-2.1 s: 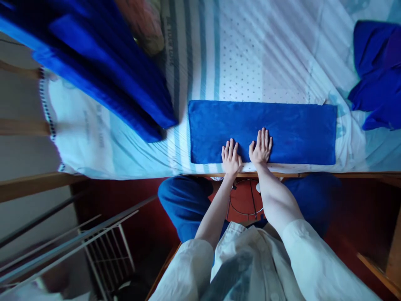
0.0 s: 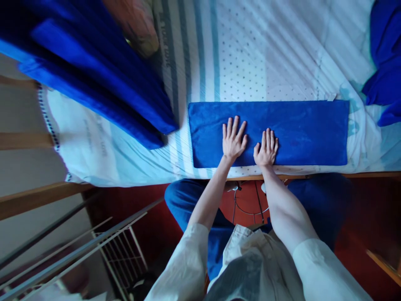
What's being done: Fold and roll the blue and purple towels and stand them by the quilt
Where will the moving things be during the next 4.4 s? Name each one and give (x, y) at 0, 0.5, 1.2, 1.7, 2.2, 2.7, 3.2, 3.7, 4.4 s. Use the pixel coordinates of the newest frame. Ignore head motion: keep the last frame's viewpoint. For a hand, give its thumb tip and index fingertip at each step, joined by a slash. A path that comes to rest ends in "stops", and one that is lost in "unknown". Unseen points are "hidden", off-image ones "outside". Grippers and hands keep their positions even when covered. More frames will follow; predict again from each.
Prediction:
left hand: (248, 135)/(246, 120) (213, 111)/(202, 100) (257, 144)/(255, 133) (254, 145)/(252, 134) stops
right hand: (259, 143)/(263, 130) (258, 143)/(263, 129) (259, 143)/(262, 130) (258, 144)/(262, 130) (255, 132)/(252, 119) (292, 119)/(291, 106) (315, 110)/(313, 97) (329, 113)/(335, 103) (270, 176)/(275, 163)

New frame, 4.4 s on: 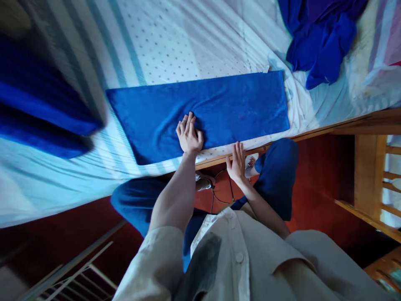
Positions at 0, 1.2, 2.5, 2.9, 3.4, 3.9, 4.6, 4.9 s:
blue towel: (206, 114) (219, 112) (222, 137) (224, 178) (218, 204) (208, 221) (204, 221) (205, 243)
left hand: (202, 129)/(197, 115) (220, 92)/(216, 82) (212, 88)/(192, 88) (170, 135)/(170, 121) (64, 225)/(95, 182) (49, 258)/(74, 203) (61, 229)/(71, 208) outside/(48, 237)
right hand: (228, 155)/(230, 142) (221, 140)/(222, 144) (244, 161)/(244, 165) (269, 177)/(267, 178) (271, 193)/(268, 188) (271, 204)/(269, 180) (267, 214)/(266, 187) (277, 221)/(276, 193)

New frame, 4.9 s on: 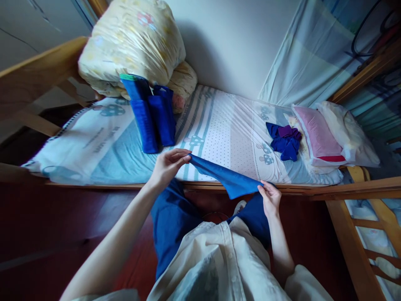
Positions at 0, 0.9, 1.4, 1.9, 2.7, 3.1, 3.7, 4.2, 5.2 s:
blue towel: (228, 178) (227, 177) (229, 133) (225, 161) (225, 164) (225, 164) stops
left hand: (193, 156)/(190, 153) (202, 146)/(198, 144) (200, 137)/(201, 133) (200, 180)/(199, 174) (205, 173)/(202, 173) (207, 164)/(205, 165) unknown
right hand: (257, 185)/(258, 180) (260, 163)/(263, 158) (255, 150)/(256, 146) unknown

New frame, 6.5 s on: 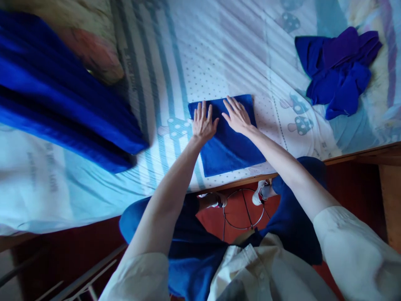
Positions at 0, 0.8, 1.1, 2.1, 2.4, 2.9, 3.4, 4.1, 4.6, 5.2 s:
blue towel: (227, 135) (227, 135) (227, 135) (232, 139) (231, 139) (233, 147) (234, 151) (232, 146) (232, 143) (232, 149)
left hand: (217, 116)/(209, 103) (230, 142)/(224, 127) (224, 165)/(217, 151) (208, 176)/(208, 169) (209, 173)/(210, 170) unknown
right hand: (225, 112)/(225, 98) (237, 133)/(235, 119) (246, 158)/(242, 146) (265, 162)/(261, 156) (261, 158)/(259, 157) (262, 167)/(263, 170) (265, 169)/(264, 164) (260, 164)/(259, 160) (261, 160)/(261, 156) (262, 160)/(261, 157)

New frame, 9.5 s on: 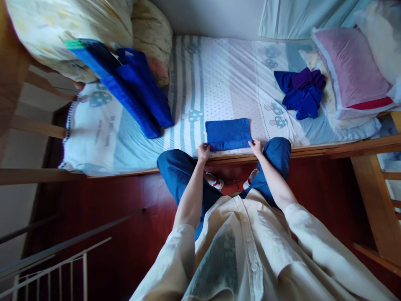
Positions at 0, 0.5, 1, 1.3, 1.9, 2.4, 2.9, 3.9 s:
left hand: (208, 145)/(209, 144) (206, 148)/(207, 147) (206, 147)/(207, 149) (206, 148)/(207, 149) (205, 149)/(205, 149) (205, 148)/(206, 148) (207, 147)/(205, 149) (218, 153)/(215, 143)
right hand: (248, 141)/(248, 140) (248, 143)/(248, 145) (247, 143)/(248, 146) (247, 143)/(248, 146) (247, 141)/(247, 142) (247, 142)/(247, 142) (247, 143)/(250, 142) (243, 151)/(239, 144)

